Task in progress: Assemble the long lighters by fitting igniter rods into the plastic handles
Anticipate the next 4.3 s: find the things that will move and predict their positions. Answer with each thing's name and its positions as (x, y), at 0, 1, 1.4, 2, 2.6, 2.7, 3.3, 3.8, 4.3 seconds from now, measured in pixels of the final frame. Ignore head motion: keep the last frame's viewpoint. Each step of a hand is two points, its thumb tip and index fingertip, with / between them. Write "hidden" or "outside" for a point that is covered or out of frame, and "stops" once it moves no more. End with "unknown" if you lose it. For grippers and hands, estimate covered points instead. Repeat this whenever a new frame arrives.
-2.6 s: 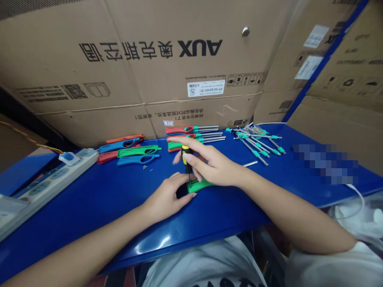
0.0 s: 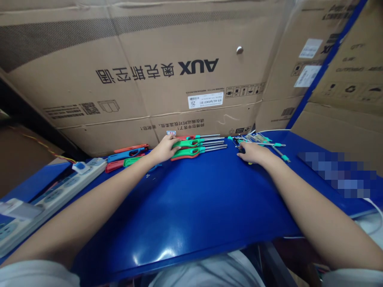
blue plastic handle half: (124, 155) (124, 155) (128, 154) (132, 152) (162, 148) (182, 163) (191, 180) stops
left hand: (180, 147)/(183, 142) (178, 144)/(179, 137) (145, 143)/(144, 142) (140, 155)/(136, 156) (160, 155)/(159, 156) (179, 170)/(178, 171) (192, 191)/(192, 174) (184, 188)/(185, 179) (186, 188)/(187, 176)
right hand: (238, 154)/(240, 151) (239, 147)/(241, 144) (231, 140)/(235, 145) (225, 145)/(231, 152) (212, 157)/(211, 154) (206, 171)/(200, 162) (211, 180)/(207, 181) (208, 180)/(208, 176) (208, 178)/(210, 177)

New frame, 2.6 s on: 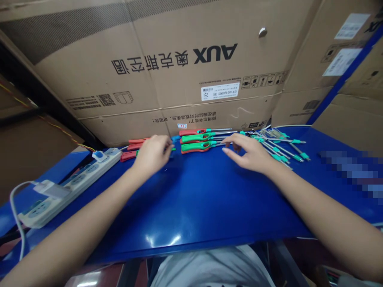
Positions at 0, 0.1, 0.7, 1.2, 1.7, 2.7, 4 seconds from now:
blue plastic handle half: (174, 140) (194, 155) (203, 173) (203, 170) (203, 170) (205, 168) (190, 167)
blue plastic handle half: hidden hidden (203, 176) (203, 174) (203, 174) (208, 182) (206, 176)
left hand: (171, 147)/(170, 148) (191, 163)/(190, 163) (203, 184)/(203, 167) (195, 180)/(196, 171) (196, 180)/(197, 169) (199, 179)/(204, 170) (198, 184)/(201, 176)
right hand: (226, 151)/(223, 147) (218, 165)/(212, 155) (222, 174)/(218, 175) (219, 174)/(219, 170) (219, 172)/(221, 171) (221, 175)/(232, 174) (279, 141)/(274, 136)

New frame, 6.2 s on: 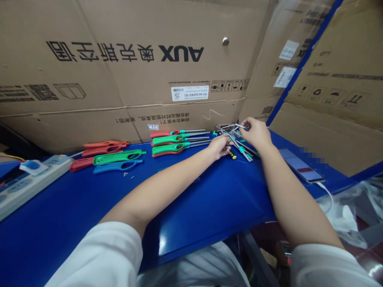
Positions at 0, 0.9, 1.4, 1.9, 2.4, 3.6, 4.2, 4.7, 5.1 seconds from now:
metal igniter rod with wires: (243, 128) (240, 132) (240, 131) (242, 132) (244, 127) (201, 154) (201, 158) (195, 168) (194, 184)
left hand: (233, 133)/(232, 136) (237, 142)/(238, 134) (236, 135)/(234, 136) (235, 141)/(233, 135) (237, 134)/(236, 137) (164, 189)/(168, 179) (161, 190)/(165, 182) (169, 190)/(168, 163) (165, 181)/(167, 175)
right hand: (242, 129)/(240, 128) (236, 133)/(234, 131) (237, 135)/(236, 133) (238, 134)/(238, 133) (240, 130)/(241, 129) (196, 161)/(200, 155) (196, 163)/(200, 160) (189, 173)/(191, 170) (192, 186)/(192, 189)

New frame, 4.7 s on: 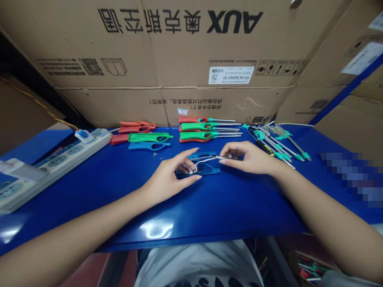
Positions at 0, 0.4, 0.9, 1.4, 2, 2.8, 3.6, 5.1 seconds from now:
metal igniter rod with wires: (226, 159) (225, 175) (226, 169) (226, 169) (226, 169) (224, 169) stops
left hand: (199, 177)/(199, 149) (196, 167)/(197, 161) (193, 169)/(196, 167) (193, 169)/(197, 168) (194, 170)/(197, 168) (195, 167)/(198, 168) (191, 174)/(192, 172) (197, 182)/(202, 175)
right hand: (221, 163)/(221, 161) (223, 177)/(219, 179) (223, 172)/(223, 171) (222, 171)/(224, 171) (224, 169)/(225, 174) (224, 170)/(226, 173) (222, 172)/(225, 173) (212, 175)/(209, 174)

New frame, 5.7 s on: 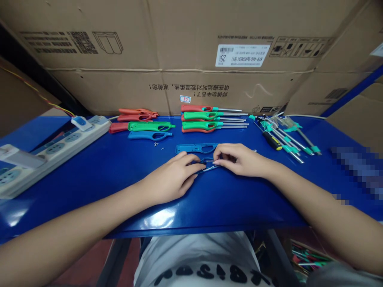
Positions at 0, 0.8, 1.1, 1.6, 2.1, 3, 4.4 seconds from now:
metal igniter rod with wires: (226, 161) (227, 162) (226, 162) (221, 163) (221, 160) (224, 162) (235, 164)
left hand: (197, 175)/(208, 169) (195, 175)/(205, 173) (195, 177)/(205, 175) (201, 185)/(208, 180) (204, 189)/(209, 181) (201, 186)/(205, 179) (190, 168)/(200, 164)
right hand: (215, 163)/(216, 164) (219, 168)/(213, 169) (220, 168)/(214, 169) (223, 169)/(215, 171) (223, 171)/(216, 174) (223, 176)/(218, 175) (274, 128)/(271, 126)

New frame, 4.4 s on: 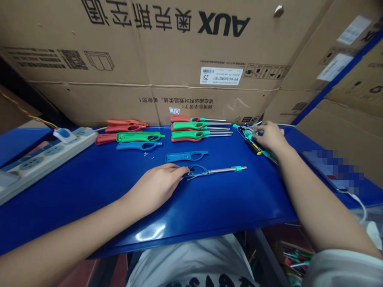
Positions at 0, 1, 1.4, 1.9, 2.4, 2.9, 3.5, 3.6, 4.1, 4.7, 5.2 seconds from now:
blue plastic handle half: (191, 171) (191, 171) (191, 171) (189, 172) (188, 174) (188, 175) stops
metal igniter rod with wires: (221, 170) (222, 170) (222, 170) (219, 168) (210, 170) (237, 161) stops
small teal plastic trigger: hidden (226, 149) (225, 151) (208, 158) (195, 171) (194, 171) (193, 172) (193, 172) (194, 173) stops
left hand: (180, 176)/(189, 172) (187, 178)/(193, 168) (186, 178)/(192, 167) (186, 180)/(191, 168) (187, 180)/(191, 172) (187, 180)/(190, 173) (187, 181)/(190, 174) (187, 181)/(190, 174) (188, 182)/(191, 174) (187, 182)/(190, 174) (191, 182)/(195, 171)
right hand: (254, 136)/(252, 134) (223, 148)/(226, 150) (222, 147)/(227, 148) (212, 162)/(216, 161) (203, 170)/(202, 173) (200, 172)/(202, 174) (200, 175)/(200, 177) (200, 175)/(200, 178) (201, 175)/(201, 179) (201, 176)/(201, 179) (198, 180)/(194, 165)

